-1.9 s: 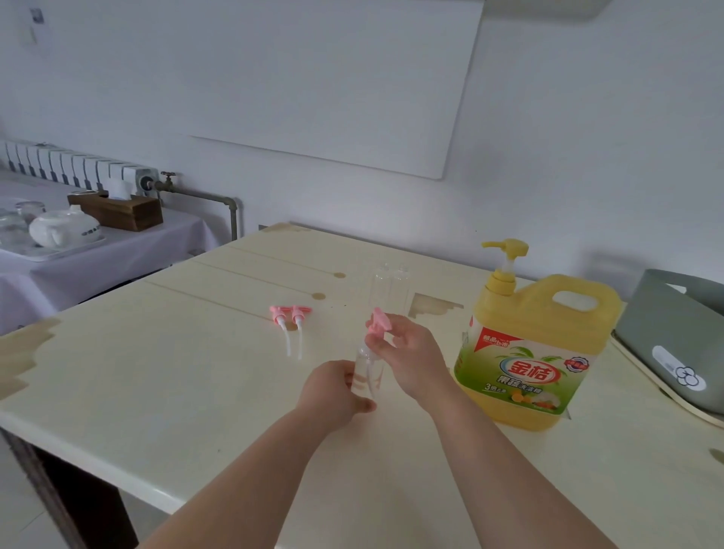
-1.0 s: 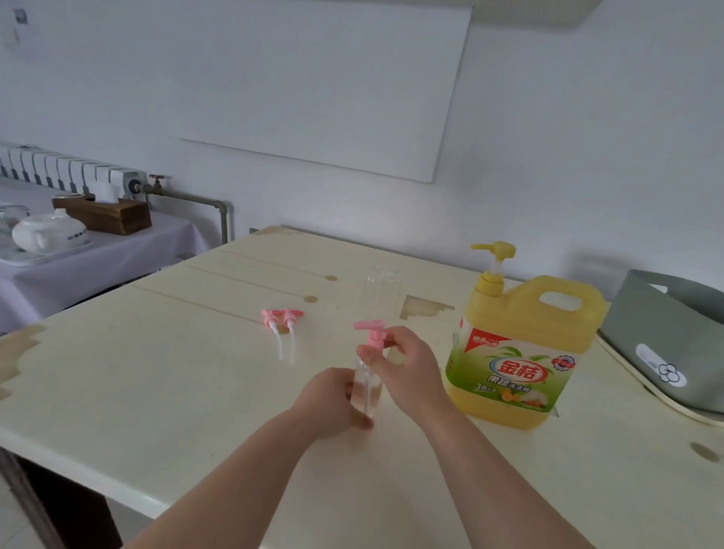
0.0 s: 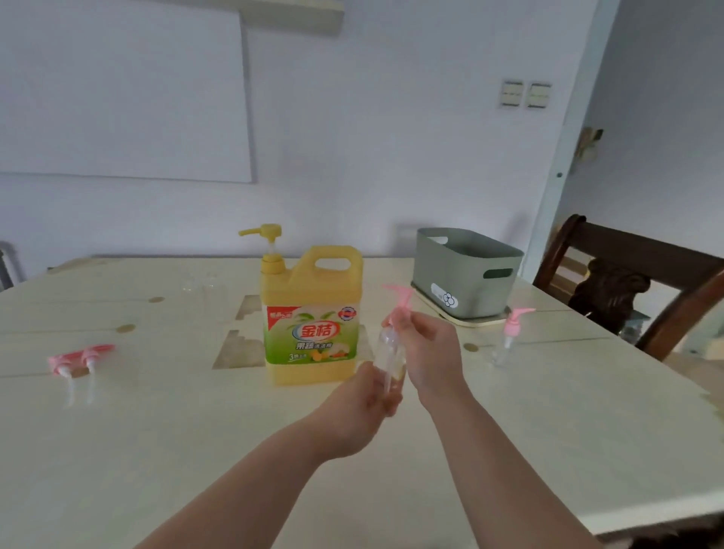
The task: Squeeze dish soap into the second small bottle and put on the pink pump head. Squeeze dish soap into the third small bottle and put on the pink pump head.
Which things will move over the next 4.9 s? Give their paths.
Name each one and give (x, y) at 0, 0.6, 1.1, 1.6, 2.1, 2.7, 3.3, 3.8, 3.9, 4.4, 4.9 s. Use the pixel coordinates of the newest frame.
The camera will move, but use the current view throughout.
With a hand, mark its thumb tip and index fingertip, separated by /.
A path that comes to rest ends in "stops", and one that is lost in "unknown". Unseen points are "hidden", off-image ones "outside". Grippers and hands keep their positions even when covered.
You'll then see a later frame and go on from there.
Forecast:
small clear bottle with pink pump head: (391, 351) (538, 355) (547, 360) (501, 350) stops
small clear bottle without pump: (212, 299) (212, 299) (212, 299) (212, 299) (212, 299) (212, 299) (175, 315) (199, 291) (210, 285) (226, 267) (226, 264)
left hand: (396, 384)/(391, 391) (500, 380)/(476, 336) (529, 383)/(507, 344) (401, 366)/(392, 338) (141, 388)/(145, 363) (149, 344)/(148, 323) (180, 338)/(153, 302) (192, 311)/(179, 279) (202, 306)/(190, 272) (219, 284)/(207, 251) (227, 277)/(210, 239)
right hand: (394, 307)/(385, 333) (540, 316)/(532, 343) (538, 331)/(534, 327) (441, 311)/(439, 294) (212, 346)/(200, 331) (219, 303)/(217, 265) (186, 288)/(192, 279) (232, 248)/(225, 245) (259, 231)/(248, 229) (270, 224)/(269, 232) (268, 224)/(273, 234)

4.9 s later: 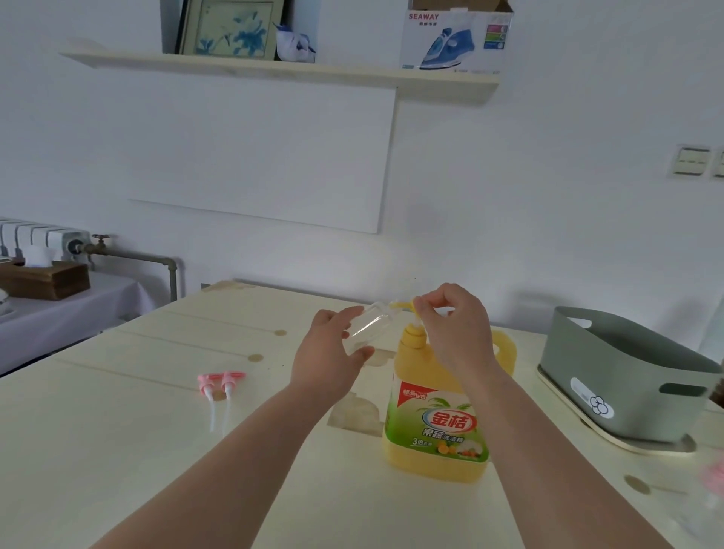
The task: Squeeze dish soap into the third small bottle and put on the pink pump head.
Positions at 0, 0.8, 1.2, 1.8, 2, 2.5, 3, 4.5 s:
left hand: (369, 342)/(359, 301) (367, 344)/(356, 312) (366, 342)/(354, 309) (368, 343)/(352, 317) (360, 347)/(349, 318) (355, 322)/(349, 308) (352, 313)/(345, 309) (367, 336)/(353, 312)

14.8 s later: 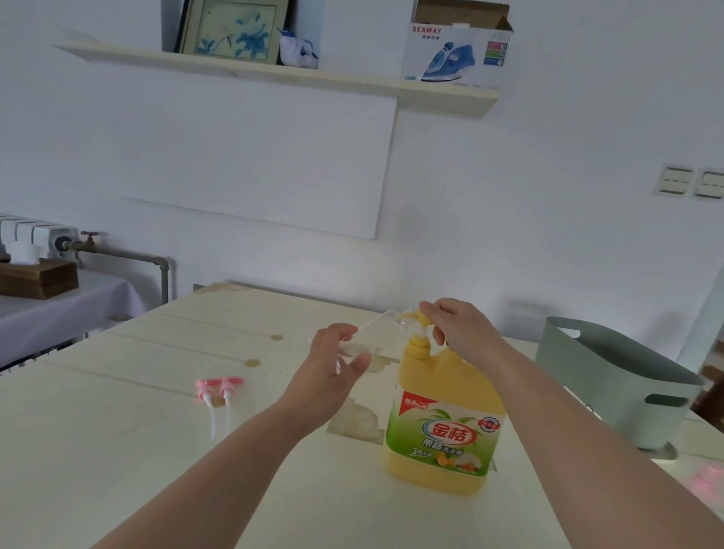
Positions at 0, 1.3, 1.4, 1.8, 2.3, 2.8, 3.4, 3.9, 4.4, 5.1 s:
right hand: (423, 299)/(429, 328) (421, 303)/(425, 327) (419, 305)/(426, 329) (423, 297)/(431, 326) (426, 293)/(422, 318) (419, 301)/(418, 317) stops

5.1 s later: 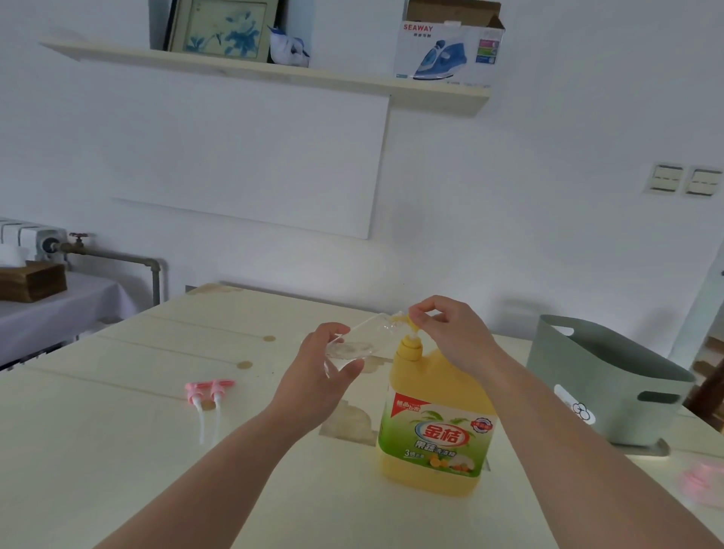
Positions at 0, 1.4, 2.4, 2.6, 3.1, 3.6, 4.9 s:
left hand: (358, 358)/(349, 330) (363, 361)/(352, 335) (361, 361)/(349, 335) (364, 363)/(352, 336) (373, 367)/(358, 343) (376, 362)/(359, 341) (373, 381)/(356, 339)

